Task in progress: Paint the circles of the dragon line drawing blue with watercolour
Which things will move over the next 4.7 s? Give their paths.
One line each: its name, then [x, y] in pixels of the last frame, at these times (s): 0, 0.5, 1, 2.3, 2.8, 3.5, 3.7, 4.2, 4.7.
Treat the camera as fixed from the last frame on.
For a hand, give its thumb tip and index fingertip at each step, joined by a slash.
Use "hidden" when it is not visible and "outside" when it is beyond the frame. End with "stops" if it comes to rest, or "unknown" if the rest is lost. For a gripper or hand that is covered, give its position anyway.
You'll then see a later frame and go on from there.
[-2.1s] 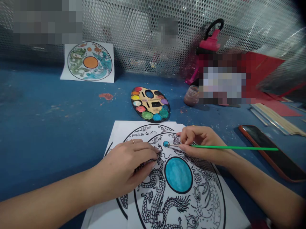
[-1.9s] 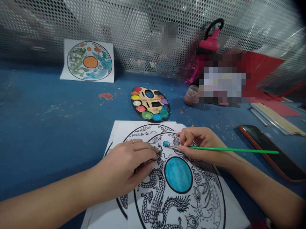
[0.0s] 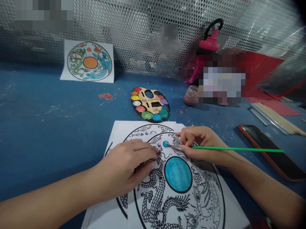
green-handled paintbrush: [226, 149] [227, 149] [229, 149] [227, 147] [227, 146] [225, 142] [226, 144] [226, 145] [222, 144]

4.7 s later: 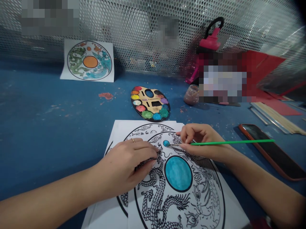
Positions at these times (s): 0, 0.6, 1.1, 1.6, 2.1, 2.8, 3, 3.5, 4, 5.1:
green-handled paintbrush: [222, 143] [223, 146] [225, 145] [214, 133] [215, 136] [213, 137] [214, 138] [215, 139] [215, 140] [217, 141]
right hand: [181, 147]/[193, 145] [181, 148]/[195, 147] [184, 148]/[198, 146] [186, 129]/[190, 135] [181, 139]/[189, 137] [181, 146]/[191, 142] [181, 147]/[191, 142] [181, 148]/[193, 144] stops

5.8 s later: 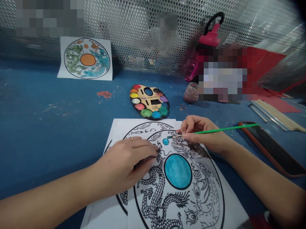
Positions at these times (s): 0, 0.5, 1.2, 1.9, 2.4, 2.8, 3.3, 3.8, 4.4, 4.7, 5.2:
green-handled paintbrush: [213, 130] [209, 123] [207, 126] [209, 128] [208, 127] [209, 127] [209, 127] [209, 126] [208, 130] stops
right hand: [183, 138]/[193, 134] [197, 110]/[188, 128] [177, 131]/[191, 134] [176, 135]/[190, 135] [177, 134]/[190, 134] [177, 136]/[190, 135] [177, 132]/[191, 134] [178, 130]/[192, 132] [173, 132]/[187, 135] stops

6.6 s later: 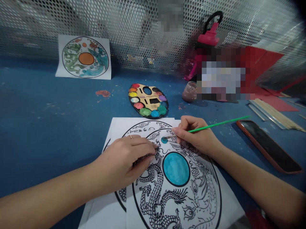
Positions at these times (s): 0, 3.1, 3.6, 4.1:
green-handled paintbrush: [206, 127] hidden hidden [277, 110]

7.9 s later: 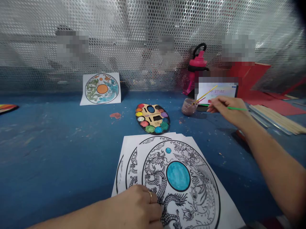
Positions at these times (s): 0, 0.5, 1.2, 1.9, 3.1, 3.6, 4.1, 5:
green-handled paintbrush: [224, 107] [209, 116] [213, 116] [209, 118] [217, 115] [211, 119] [212, 116] [214, 116]
right hand: [213, 100]/[210, 106] [203, 113]/[201, 118] [204, 114]/[206, 120] [202, 115]/[206, 121] [206, 113]/[204, 118] [203, 115]/[204, 120] stops

